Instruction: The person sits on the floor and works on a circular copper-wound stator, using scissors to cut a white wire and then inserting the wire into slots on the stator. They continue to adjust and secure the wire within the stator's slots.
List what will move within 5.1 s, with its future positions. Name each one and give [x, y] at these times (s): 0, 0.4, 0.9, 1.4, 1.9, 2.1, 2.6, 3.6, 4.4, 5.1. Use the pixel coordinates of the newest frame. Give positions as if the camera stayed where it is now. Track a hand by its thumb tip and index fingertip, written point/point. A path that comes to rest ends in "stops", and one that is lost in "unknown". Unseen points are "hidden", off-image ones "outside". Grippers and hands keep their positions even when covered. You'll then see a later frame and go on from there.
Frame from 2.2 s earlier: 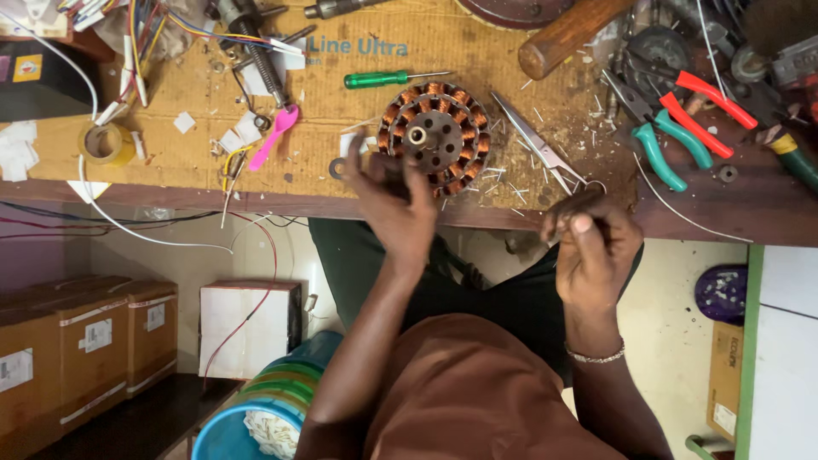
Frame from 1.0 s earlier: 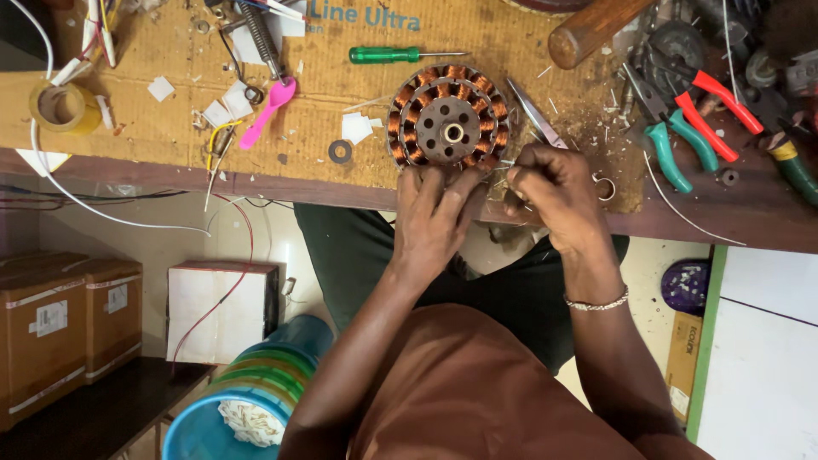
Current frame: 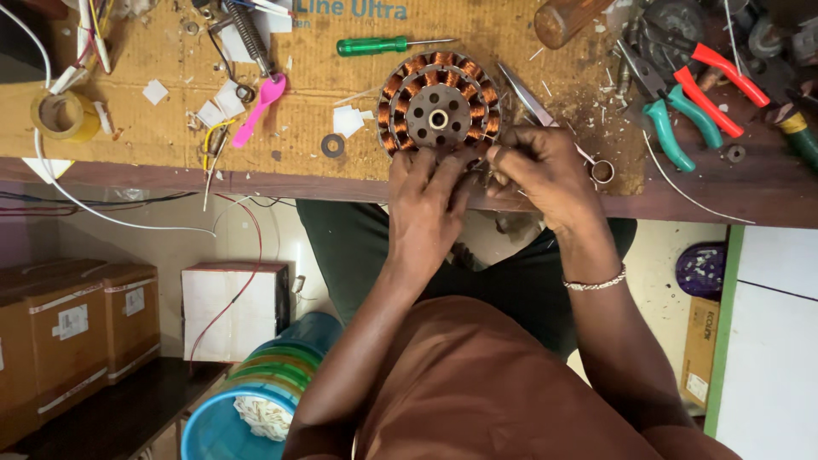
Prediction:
short white wire piece: [495, 144] [489, 141] [481, 144] [479, 152] [478, 152] [497, 146] stops
left hand: [463, 187]/[471, 148] [472, 176]/[473, 148] [472, 173]/[471, 147] [473, 170]/[471, 146] [470, 164]/[473, 144] [468, 168]/[475, 154] [477, 166]/[481, 156] [473, 177]/[482, 159] stops
right hand: [492, 152]/[492, 163] [489, 149]/[490, 161] [488, 151]/[486, 162] [489, 157]/[486, 164] [488, 162]/[481, 163] [518, 155]/[508, 139] [508, 202]/[523, 119] [529, 192]/[543, 128] [529, 199]/[552, 150] [514, 201]/[521, 139]

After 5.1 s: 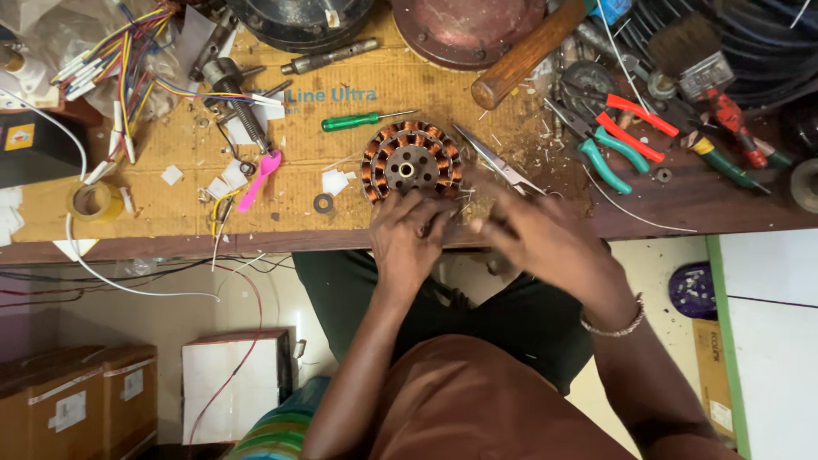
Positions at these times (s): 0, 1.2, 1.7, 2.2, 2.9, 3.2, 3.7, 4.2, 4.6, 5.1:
copper-wound stator: [412, 167] [414, 163] [425, 159] [467, 186] stops
long white wire: [628, 212] [628, 212] [628, 212] [628, 212] [685, 169] [656, 200] [691, 203] [636, 165] [634, 219] [639, 295]
left hand: [447, 214]/[451, 203] [448, 211]/[452, 200] [449, 207]/[453, 198] [439, 293]/[441, 285] [620, 185]/[634, 190] [615, 100]/[647, 98] [616, 112]/[639, 123] [748, 213]/[772, 214] [682, 252]/[670, 272] [594, 227]/[599, 239]
right hand: [487, 232]/[485, 183] [466, 210]/[467, 197] [581, 237]/[590, 236] [659, 214]/[668, 202] [699, 185]/[711, 186] [693, 232]/[681, 228] [734, 264]/[738, 246] [721, 269]/[694, 233] [775, 245]/[743, 206] [777, 287]/[744, 275]

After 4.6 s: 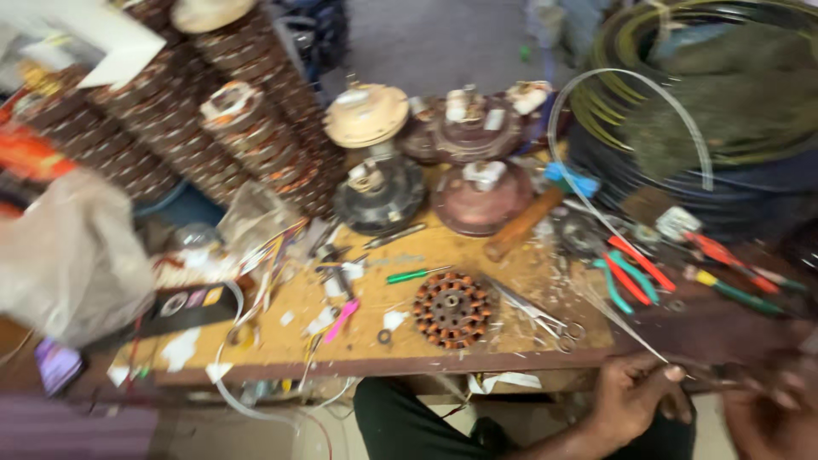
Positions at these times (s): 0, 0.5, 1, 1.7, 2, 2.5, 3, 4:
steel scissors: [533, 313] [533, 313] [533, 313] [533, 313] [533, 313] [533, 313] [533, 313] [563, 334]
long white wire: [645, 345] [647, 407] [656, 424] outside outside outside outside [621, 447]
left hand: [679, 367]/[685, 391] [572, 337]/[585, 350] [566, 352]/[592, 359] [593, 382]/[606, 379] [583, 370]/[598, 366] [583, 378]/[584, 358] [596, 374]/[599, 354] [539, 433]/[547, 439]
right hand: [798, 366]/[757, 332] [790, 400]/[754, 390] [711, 393]/[713, 355] [623, 397]/[607, 380] [588, 383]/[584, 373] [594, 398]/[594, 390] [606, 409]/[607, 399] [599, 373]/[599, 349]

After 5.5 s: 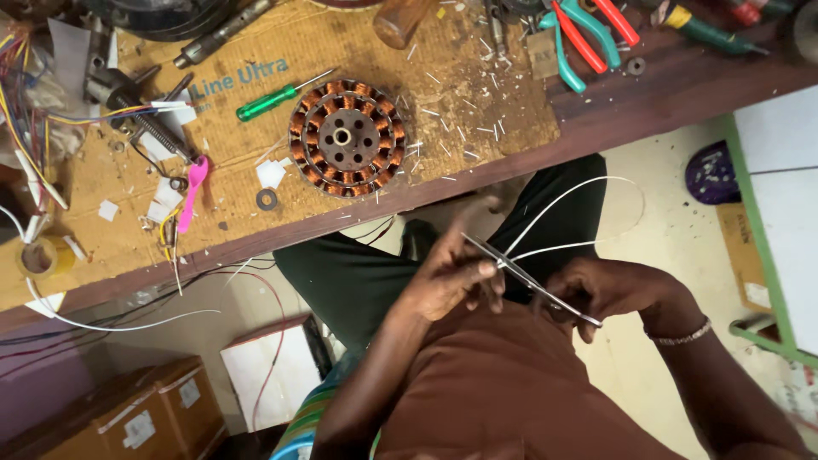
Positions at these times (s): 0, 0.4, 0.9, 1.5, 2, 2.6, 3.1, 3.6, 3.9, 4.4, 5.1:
steel scissors: [530, 280] [540, 281] [538, 292] [527, 177] [503, 198] [519, 210] [568, 180] [537, 182] [553, 171] [542, 176] [593, 170]
long white wire: [601, 181] [522, 256] [537, 236] [516, 285] [502, 289] [503, 277] [524, 302] [510, 301] [509, 301] [501, 291] [508, 291]
left hand: [490, 268]/[493, 214] [502, 259]/[511, 260] [489, 251]/[501, 248] [469, 227]/[482, 223] [472, 228]/[484, 222] [477, 221]/[490, 208] [494, 227]/[502, 214] [471, 209]/[478, 196] [487, 209]/[496, 193] [475, 202]/[481, 189] [484, 206]/[465, 165]
right hand: [584, 341]/[543, 317] [583, 353]/[523, 311] [575, 361]/[548, 326] [487, 229]/[486, 201] [481, 231]/[494, 191] [484, 230]/[501, 181] [502, 240]/[517, 175] [486, 233]/[501, 175] [493, 221]/[503, 169] [486, 226]/[496, 177] [498, 216]/[502, 171]

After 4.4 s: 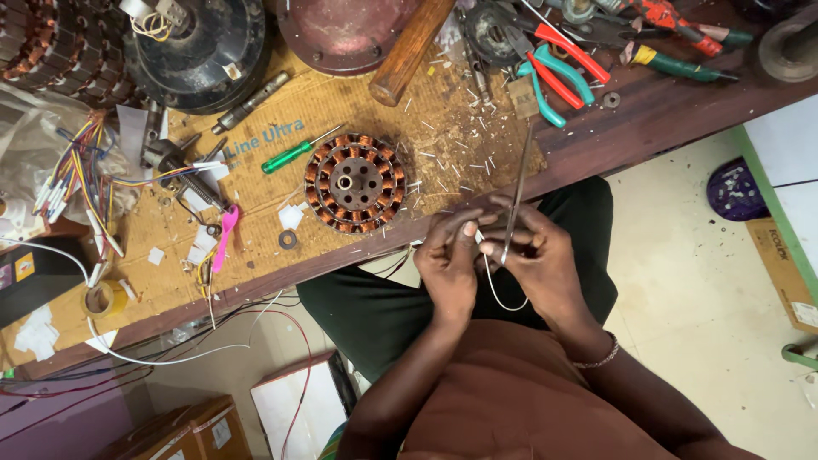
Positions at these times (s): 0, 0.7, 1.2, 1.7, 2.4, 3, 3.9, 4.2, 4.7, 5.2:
steel scissors: [518, 194] [559, 185] [553, 183] [526, 219] [522, 215] [554, 189] [612, 230] [581, 268] [568, 264] [572, 255]
long white wire: [504, 305] [511, 306] [517, 300] [504, 287] [505, 295] [504, 308] [508, 287] [503, 290] [501, 293] [495, 280]
left hand: [473, 224]/[477, 212] [482, 227]/[463, 192] [483, 221]/[482, 206] [475, 212]/[464, 186] [481, 218]/[483, 198] [487, 220]/[491, 199] [480, 219]/[481, 201] [477, 217]/[477, 196] stops
right hand: [485, 246]/[493, 201] [495, 235]/[498, 195] [495, 234]/[500, 197] [492, 230]/[502, 197] [488, 239]/[504, 195] [491, 243]/[502, 196] [513, 224]/[530, 199] [490, 237]/[509, 207] [488, 237]/[508, 198] [485, 239]/[507, 195]

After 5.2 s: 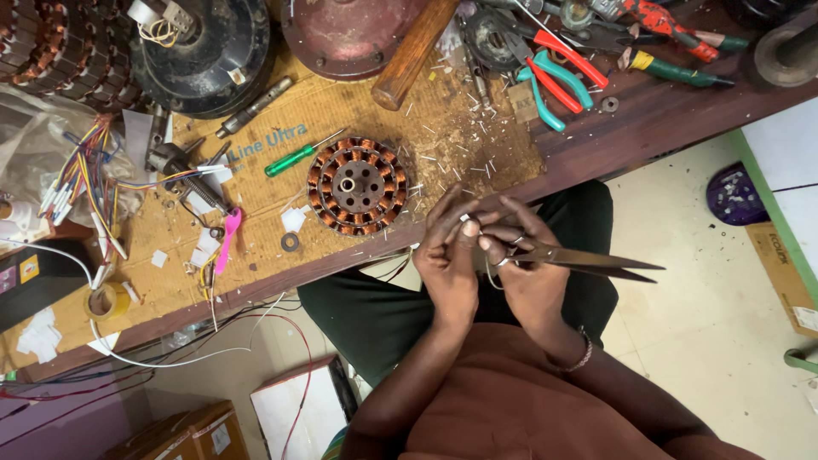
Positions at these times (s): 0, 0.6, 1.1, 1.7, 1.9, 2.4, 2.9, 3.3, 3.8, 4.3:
steel scissors: [569, 258] [555, 276] [552, 265] [518, 257] [480, 228] [482, 228] [485, 223] [487, 222] [516, 207] [504, 125]
long white wire: [493, 282] [503, 244] [494, 221] [531, 177] [525, 172] [508, 164] [510, 154] [510, 152] [476, 179] [476, 179]
small white wire snippets: hidden hidden hidden hidden hidden hidden hidden hidden [464, 215] [406, 286]
left hand: [470, 225]/[474, 206] [490, 234]/[471, 187] [462, 250]/[476, 228] [465, 210]/[468, 204] [460, 211]/[462, 203] [454, 203]/[458, 200] [456, 194]/[460, 192] [461, 195]/[464, 188] [456, 218]/[466, 214] [401, 294]/[418, 296]
right hand: [484, 243]/[505, 200] [502, 239]/[519, 197] [500, 241]/[506, 199] [527, 325]/[512, 266] [496, 302]/[483, 260] [503, 297]/[502, 258] [497, 291]/[475, 246] [499, 295]/[479, 246] [522, 272]/[518, 224] [563, 156]/[564, 136]

